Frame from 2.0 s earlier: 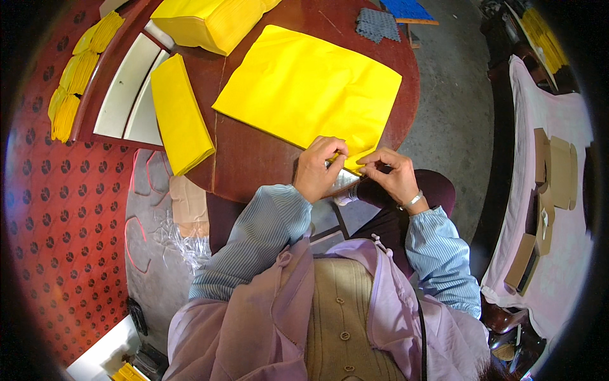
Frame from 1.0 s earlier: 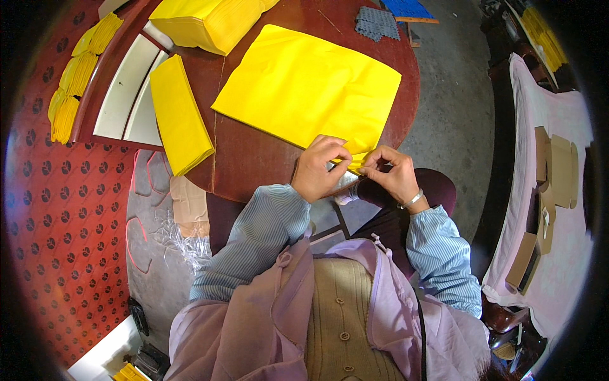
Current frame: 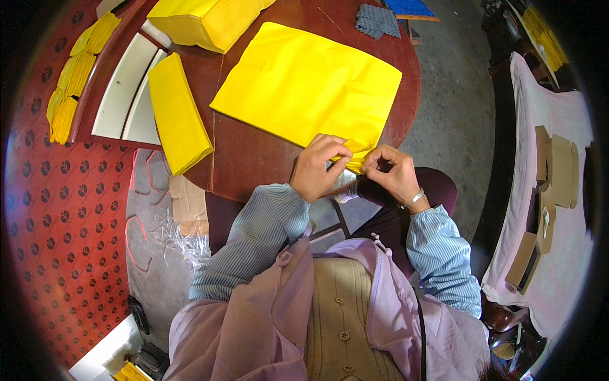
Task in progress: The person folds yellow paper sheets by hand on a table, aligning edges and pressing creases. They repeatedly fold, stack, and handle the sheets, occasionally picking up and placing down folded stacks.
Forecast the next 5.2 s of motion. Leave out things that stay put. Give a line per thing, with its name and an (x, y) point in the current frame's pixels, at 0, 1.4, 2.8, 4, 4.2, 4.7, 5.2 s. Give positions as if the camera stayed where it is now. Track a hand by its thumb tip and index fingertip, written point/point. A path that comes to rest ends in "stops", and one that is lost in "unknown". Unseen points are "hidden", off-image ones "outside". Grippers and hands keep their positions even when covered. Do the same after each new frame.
right hand: (365, 169)/(369, 165) (364, 154)/(369, 145) (370, 172)/(367, 161) (365, 163)/(366, 156) stops

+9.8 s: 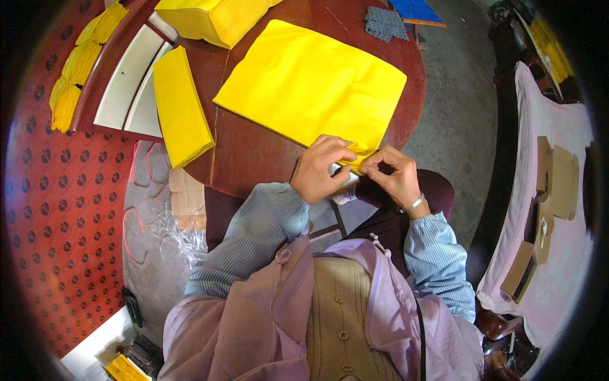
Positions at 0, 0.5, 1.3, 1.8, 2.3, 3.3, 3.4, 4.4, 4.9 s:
left hand: (346, 162)/(348, 157) (341, 155)/(341, 152) (343, 165)/(350, 158) (345, 167)/(350, 158) (347, 160)/(346, 153) (306, 129)/(310, 100) (306, 132)/(310, 103) (240, 86)/(248, 85) (235, 98)/(246, 97)
right hand: (365, 169)/(368, 163) (365, 170)/(369, 165) (364, 171)/(369, 166) (364, 170)/(369, 166) (363, 166)/(366, 134) (367, 162)/(357, 145) (368, 163)/(358, 146) (388, 125)/(390, 129) (386, 147)/(387, 140)

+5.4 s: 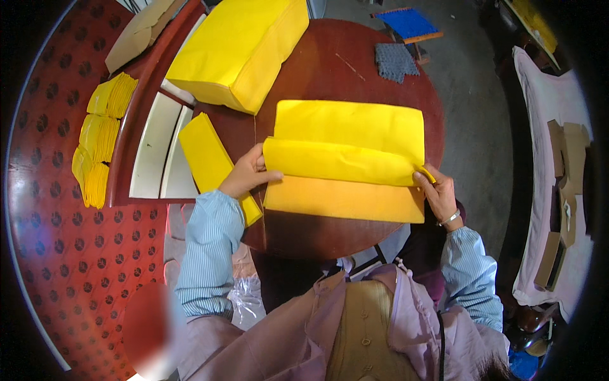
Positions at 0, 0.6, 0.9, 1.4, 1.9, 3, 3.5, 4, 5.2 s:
left hand: (279, 171)/(280, 147) (283, 175)/(273, 151) (283, 176)/(269, 150) (286, 173)/(273, 155) (282, 169)/(264, 151) (281, 168)/(261, 153) (282, 167)/(262, 152) (301, 166)/(306, 152) (317, 173)/(290, 150)
right hand: (416, 176)/(416, 172) (413, 166)/(415, 164) (414, 167)/(416, 166) (407, 184)/(420, 156) (409, 177)/(427, 153) (412, 175)/(424, 156) stops

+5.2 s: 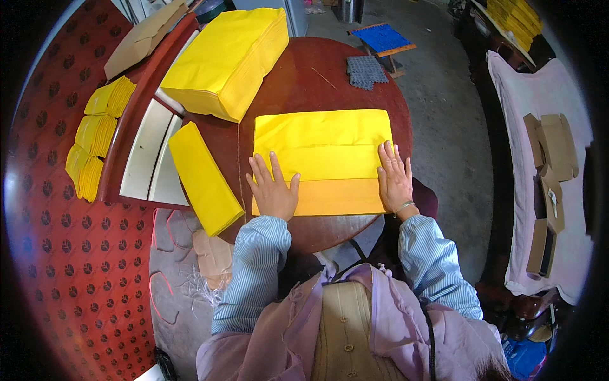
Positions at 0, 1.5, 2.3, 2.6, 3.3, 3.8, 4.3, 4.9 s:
yellow paper sheets: (324, 146) (308, 188) (321, 229) (316, 217) (321, 181) stops
orange and pink paper sheets: (333, 196) (334, 129) (327, 165) (326, 158) (322, 126) stops
left hand: (296, 174)/(270, 153) (290, 158)/(282, 159) (276, 215)/(293, 207) (285, 204)/(295, 199) (300, 151)/(303, 146) (290, 149)/(295, 139) (311, 199)/(317, 173) (281, 203)/(290, 185)

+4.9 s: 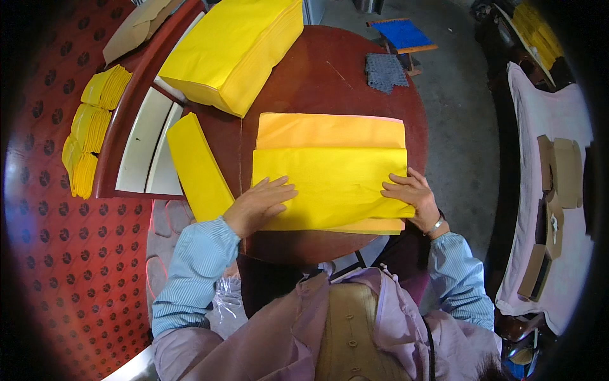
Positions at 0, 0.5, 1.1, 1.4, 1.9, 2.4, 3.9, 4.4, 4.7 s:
yellow paper sheets: (330, 188) (329, 171) stops
left hand: (283, 209)/(294, 190) (264, 193)/(255, 168) (270, 190)/(251, 168) (268, 186)/(256, 182) (261, 187)/(239, 174) (268, 187)/(244, 171) (319, 183)/(287, 154) (329, 179)/(290, 148) (329, 178)/(292, 148)
right hand: (391, 203)/(385, 190) (399, 185)/(397, 180) (400, 179)/(404, 166) (407, 177)/(414, 163) (404, 182)/(415, 169) (406, 182)/(415, 170) (400, 183)/(412, 169) (355, 179)/(366, 150) (361, 183)/(361, 157)

